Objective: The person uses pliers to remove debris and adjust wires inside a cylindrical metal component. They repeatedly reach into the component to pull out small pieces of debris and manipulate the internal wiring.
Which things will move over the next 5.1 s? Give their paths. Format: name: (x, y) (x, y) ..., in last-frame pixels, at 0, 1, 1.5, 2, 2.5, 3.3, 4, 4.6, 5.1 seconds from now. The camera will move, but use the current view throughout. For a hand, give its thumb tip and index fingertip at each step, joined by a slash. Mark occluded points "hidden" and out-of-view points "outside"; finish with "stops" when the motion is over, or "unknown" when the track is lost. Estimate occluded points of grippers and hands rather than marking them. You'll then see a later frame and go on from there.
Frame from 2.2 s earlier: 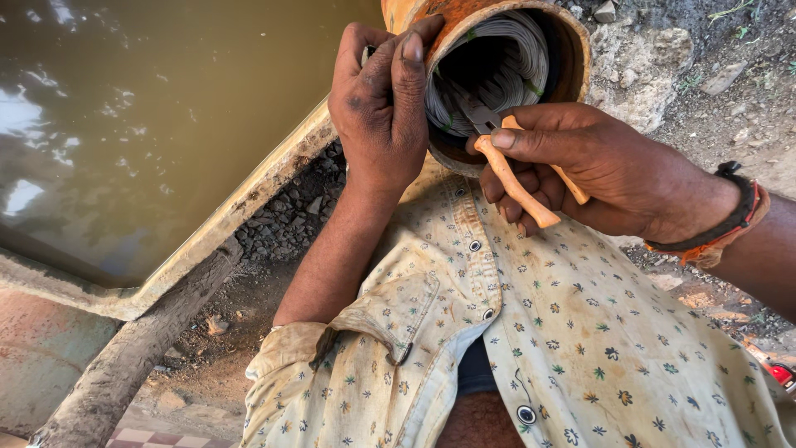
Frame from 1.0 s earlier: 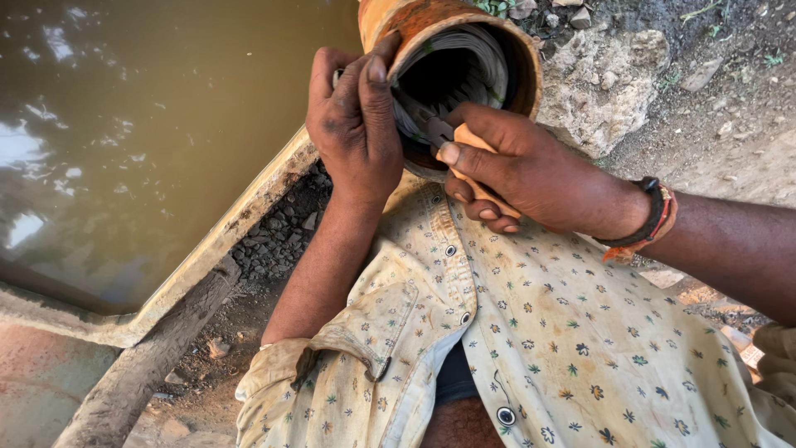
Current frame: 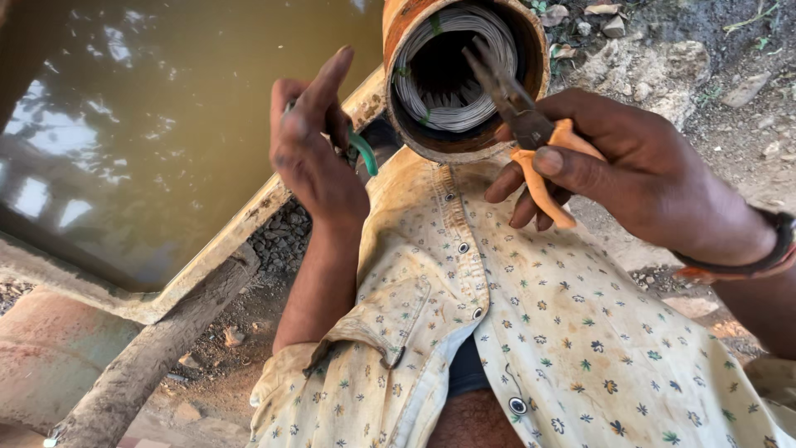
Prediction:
orange-handled needle-nose pliers: (537, 139) (282, 148) (347, 53) (363, 69) (363, 78) (380, 65) (394, 68) (417, 49) (403, 77)
green-handled cutting pliers: (357, 146) (547, 108) (499, 107) (495, 102) (497, 94) (473, 109) (499, 95) (510, 95) (463, 112)
left hand: (278, 125)/(337, 59) (228, 117)/(288, 127) (367, 48)/(378, 38) (380, 59)/(394, 56) (376, 67)/(392, 58) (388, 58)/(379, 53) (408, 75)/(375, 52) (427, 69)/(399, 26) (417, 84)/(388, 25)
right hand: (541, 157)/(504, 134) (533, 137)/(536, 163) (476, 118)/(497, 146) (484, 112)/(496, 132) (487, 100)/(496, 127) (433, 125)/(470, 157) (483, 120)/(512, 143) (491, 132)/(515, 148) (457, 145)/(471, 156)

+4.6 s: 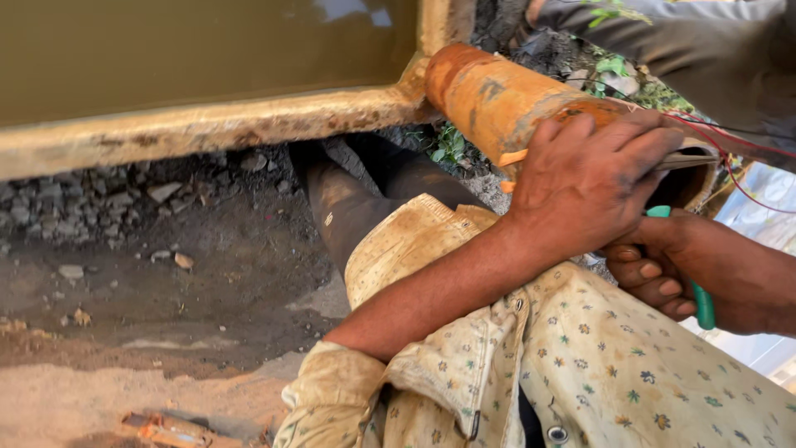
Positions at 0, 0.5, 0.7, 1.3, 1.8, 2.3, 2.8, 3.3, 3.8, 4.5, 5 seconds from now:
orange-handled needle-nose pliers: (672, 159) (634, 167) (647, 174) (675, 115) (659, 110) (679, 132) (703, 130) (637, 164) hidden hidden (615, 284)
green-handled cutting pliers: (659, 221) (645, 218) (648, 221) (646, 217) (625, 210) (631, 215) (649, 207) (671, 326) (598, 266) (637, 270) (652, 267)
left hand: (656, 174)/(678, 135) (636, 179)/(671, 128) (628, 177)/(681, 124) (697, 151)/(700, 128) (680, 149)/(686, 126) (715, 149)/(700, 131) (708, 151)/(680, 133) (660, 177)/(637, 154) (717, 86)/(684, 101) (675, 100)/(640, 106) (665, 252)/(628, 241)
right hand: (608, 234)/(643, 260) (608, 236)/(636, 254) (608, 238)/(642, 257) (630, 208)/(599, 234) (614, 211)/(588, 233) (605, 221)/(599, 232) (590, 224)/(637, 245) (637, 315)/(668, 354) (596, 260)/(579, 260) (625, 265)/(606, 262) (689, 240)/(668, 217)

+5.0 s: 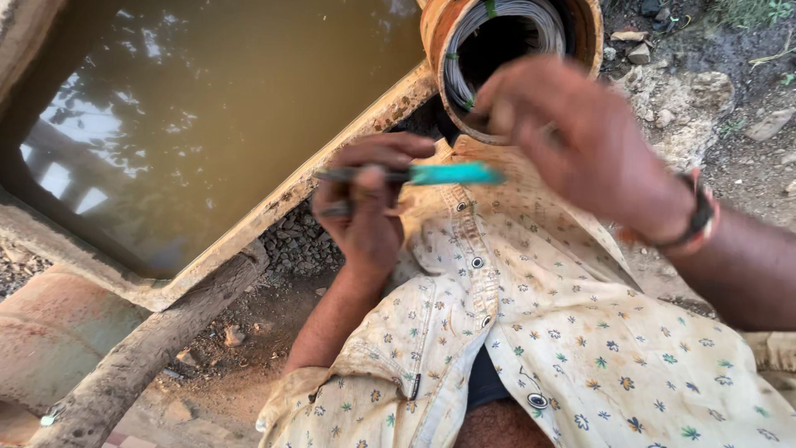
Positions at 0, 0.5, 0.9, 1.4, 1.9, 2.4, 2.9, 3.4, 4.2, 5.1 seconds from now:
orange-handled needle-nose pliers: (338, 209) (422, 115) (420, 106) (420, 105) (416, 104) (418, 104) (416, 102) (423, 103) stops
green-handled cutting pliers: (417, 174) (438, 144) (436, 144) (436, 144) (432, 143) (434, 144) (431, 142) (432, 146) (429, 144) (425, 144)
left hand: (367, 168)/(396, 161) (462, 104)/(450, 105) (463, 104)/(458, 102) (463, 104)/(458, 104) (461, 101)/(457, 100) (462, 105)/(453, 105) (462, 106)/(448, 115) (465, 108)/(446, 117) (459, 110)/(449, 116) (457, 109)/(454, 104)
right hand: (489, 122)/(488, 102) (475, 55)/(487, 60) (485, 60)/(485, 50) (481, 59)/(494, 72) (490, 56)/(505, 52) (474, 62)/(478, 61) (706, 99)/(712, 90) (532, 109)/(525, 98) (498, 37)/(481, 38) (510, 37)/(502, 32)

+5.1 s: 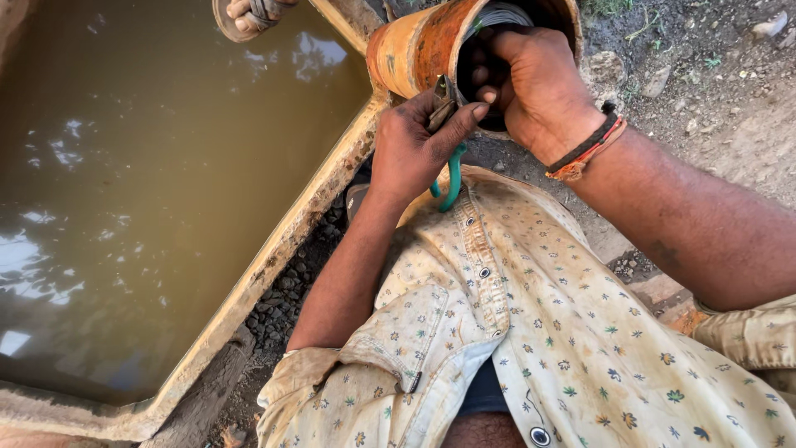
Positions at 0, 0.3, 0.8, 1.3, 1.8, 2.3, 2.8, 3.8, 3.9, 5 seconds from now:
orange-handled needle-nose pliers: (440, 113) (437, 116) (439, 108) (420, 105) (417, 112) (409, 115) (444, 166) (533, 94) (532, 92) (526, 87)
green-handled cutting pliers: (451, 153) (450, 154) (453, 144) (443, 135) (440, 140) (435, 143) (430, 170) (416, 98) (415, 98) (419, 86)
left hand: (479, 112)/(467, 112) (476, 116)/(462, 124) (475, 112)/(448, 125) (457, 95)/(437, 118) (458, 94)/(441, 118) (449, 99)/(435, 124) (398, 113)/(438, 161) (458, 97)/(439, 103) (460, 97)/(435, 107) (460, 89)/(439, 101)
right hand: (494, 44)/(485, 42) (467, 40)/(458, 45) (529, 33)/(514, 43) (509, 100)/(508, 91) (487, 121)/(496, 111) (557, 56)/(538, 45) (497, 189)/(480, 156) (545, 112)/(524, 126) (543, 112)/(525, 125) (529, 102)/(512, 122)

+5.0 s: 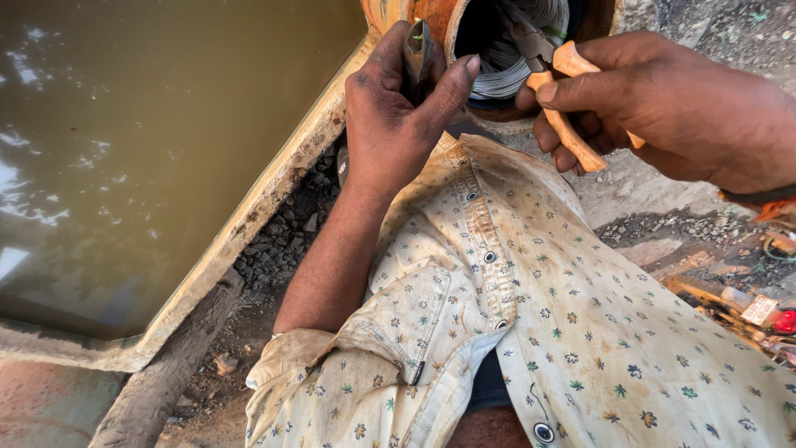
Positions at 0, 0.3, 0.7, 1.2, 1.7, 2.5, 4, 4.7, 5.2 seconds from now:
orange-handled needle-nose pliers: (551, 68) (555, 63) (624, 147) (764, 190) (651, 101) (685, 80) (684, 67) (676, 69) (676, 127)
green-handled cutting pliers: (419, 56) (429, 55) (444, 57) (426, 65) (429, 66) (445, 64) (446, 64) (458, 63) (453, 64)
green plastic strip: hidden hidden (522, 78) (625, 144) hidden hidden hidden hidden hidden
left hand: (469, 66)/(442, 77) (476, 57)/(441, 70) (462, 57)/(438, 50) (470, 50)/(435, 83) (470, 51)/(436, 77) (474, 55)/(444, 63) (473, 51)/(440, 59) (479, 60)/(441, 59) (476, 64)/(443, 52)
right hand: (552, 90)/(528, 109) (546, 83)/(546, 113) (579, 156)/(634, 195) (729, 203)/(752, 213) (640, 112)/(633, 129) (674, 96)/(675, 110) (675, 91)/(690, 110) (646, 90)/(685, 129) (643, 148)/(680, 138)

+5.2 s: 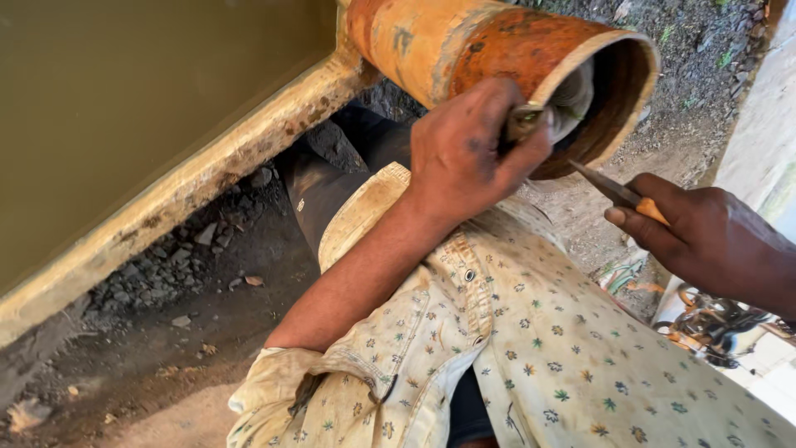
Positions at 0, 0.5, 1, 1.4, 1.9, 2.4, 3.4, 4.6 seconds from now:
orange-handled needle-nose pliers: (638, 205) (638, 167) (640, 160) (644, 162) (645, 160) (644, 181) (668, 171) (582, 175)
green-handled cutting pliers: (525, 121) (510, 113) (521, 111) (522, 116) (526, 117) (517, 117) (531, 112) (483, 99)
green plastic strip: (573, 108) (578, 106) (578, 106) (578, 106) (577, 106) (598, 112) (590, 127) hidden
left hand: (547, 127)/(519, 107) (543, 110)/(510, 115) (549, 109)/(516, 109) (552, 115)/(516, 111) (553, 113)/(519, 110) (549, 113)/(514, 113) (550, 113)/(517, 100) (526, 103)/(487, 120)
right hand: (616, 217)/(636, 214) (629, 180)/(627, 196) (627, 171)/(627, 188) (628, 174)/(631, 189) (619, 172)/(640, 183) (632, 198)/(640, 209) (636, 187)/(655, 176) (572, 191)/(591, 208)

